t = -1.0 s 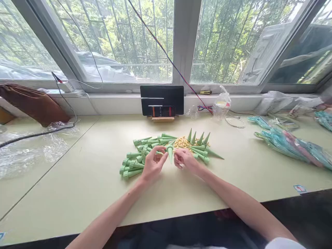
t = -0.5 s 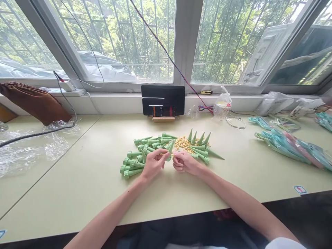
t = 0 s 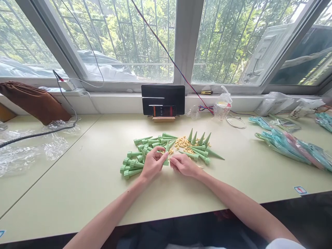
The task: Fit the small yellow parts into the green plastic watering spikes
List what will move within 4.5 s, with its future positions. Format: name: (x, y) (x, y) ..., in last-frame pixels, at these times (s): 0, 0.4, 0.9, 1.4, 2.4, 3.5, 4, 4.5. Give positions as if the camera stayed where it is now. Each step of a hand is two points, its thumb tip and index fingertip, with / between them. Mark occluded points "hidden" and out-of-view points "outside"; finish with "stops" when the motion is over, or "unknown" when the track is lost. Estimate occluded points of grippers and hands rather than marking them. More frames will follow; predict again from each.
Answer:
green plastic watering spike: (167, 155) (167, 157) (171, 154) (170, 155) (173, 153) (171, 157) (169, 157) (172, 152)
left hand: (169, 153)/(166, 153) (168, 150)/(168, 152) (173, 159)/(173, 146) (172, 157)/(172, 149) (176, 161)/(174, 161) (171, 154)/(169, 167) (166, 149)/(169, 158) (168, 154)/(171, 148)
right hand: (170, 158)/(174, 168) (171, 155)/(174, 164) (174, 150)/(179, 158) (173, 152)/(180, 163) (175, 150)/(181, 160) (175, 153)/(180, 161) (173, 156)/(178, 163) (175, 152)/(180, 161)

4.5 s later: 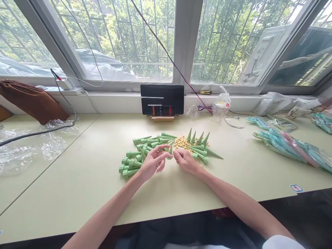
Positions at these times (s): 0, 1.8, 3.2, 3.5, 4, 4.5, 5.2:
green plastic watering spike: (171, 151) (170, 156) (171, 150) (169, 153) (168, 159) (173, 149) (170, 158)
left hand: (167, 153)/(170, 147) (171, 154)/(170, 144) (170, 151)/(170, 156) (171, 154)/(168, 159) (170, 152)/(165, 159) (172, 155)/(170, 151) (171, 152)/(171, 161)

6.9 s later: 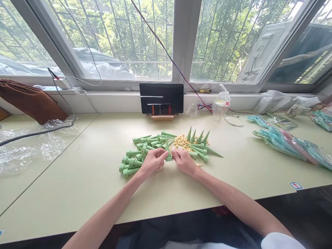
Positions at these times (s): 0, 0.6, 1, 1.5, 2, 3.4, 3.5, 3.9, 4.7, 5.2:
green plastic watering spike: (168, 151) (168, 151) (168, 152) (168, 153) (170, 161) stops
small yellow plastic part: hidden hidden hidden hidden (176, 144) hidden hidden hidden (170, 149) (171, 149)
right hand: (172, 151)/(175, 160) (172, 153)/(176, 160) (169, 155)/(170, 157) (170, 154)/(169, 157) (178, 145)/(176, 146) (175, 150)/(171, 150) (175, 151)/(171, 151) (174, 152)/(170, 152) (173, 152)/(168, 149) (174, 150)/(171, 151)

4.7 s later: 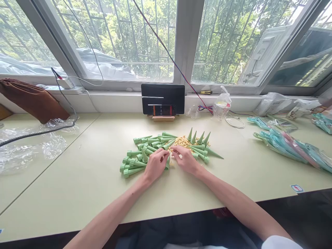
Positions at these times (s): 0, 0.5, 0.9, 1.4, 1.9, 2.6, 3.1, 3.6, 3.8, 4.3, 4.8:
green plastic watering spike: (168, 163) (168, 163) (168, 163) (171, 163) (171, 163) (171, 163) (171, 163) (171, 164) (171, 165) (171, 159) (167, 155)
small yellow valve part: (172, 165) (172, 165) (172, 165) (177, 165) (176, 165) (176, 165) (176, 165) (176, 162) (176, 161) (175, 157) hidden
small yellow plastic part: (171, 150) (171, 149) (176, 145) (176, 145) (173, 148) (170, 151) (175, 146) hidden hidden hidden hidden
left hand: (168, 154)/(170, 156) (169, 153)/(171, 155) (172, 155)/(173, 154) (176, 168)/(175, 161) (169, 153)/(169, 154) (168, 153)/(168, 157) (172, 156)/(171, 161) (177, 164)/(175, 164) (177, 165)/(174, 165) (175, 164)/(174, 155) (170, 158)/(170, 150)
right hand: (173, 153)/(168, 150) (174, 150)/(172, 151) (178, 146)/(177, 148) (179, 144)/(176, 147) (175, 149)/(173, 151) (172, 153)/(169, 153) (177, 147)/(175, 149) (179, 145)/(177, 149) (179, 146)/(177, 149) (179, 146)/(177, 147) (178, 146)/(176, 146)

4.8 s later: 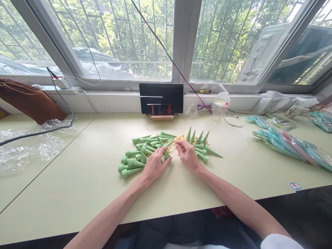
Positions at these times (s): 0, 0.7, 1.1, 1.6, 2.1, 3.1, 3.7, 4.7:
right hand: (177, 146)/(175, 145) (174, 149)/(171, 149) (172, 150)/(170, 150) (173, 149)/(171, 152) (172, 151)/(170, 150) (171, 153)/(169, 152) (171, 152)/(170, 154) (170, 152)/(168, 151)

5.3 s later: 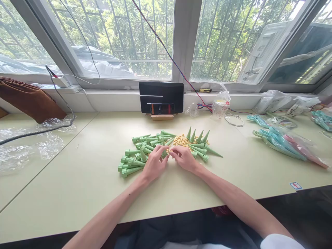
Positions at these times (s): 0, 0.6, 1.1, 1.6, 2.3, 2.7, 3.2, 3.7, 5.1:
right hand: (170, 152)/(168, 154) (170, 154)/(168, 152) (171, 152)/(170, 156) (170, 153)/(169, 153) (172, 150)/(174, 158) (170, 153)/(170, 153) (171, 151)/(174, 159) (169, 154)/(170, 158) (169, 153)/(179, 161)

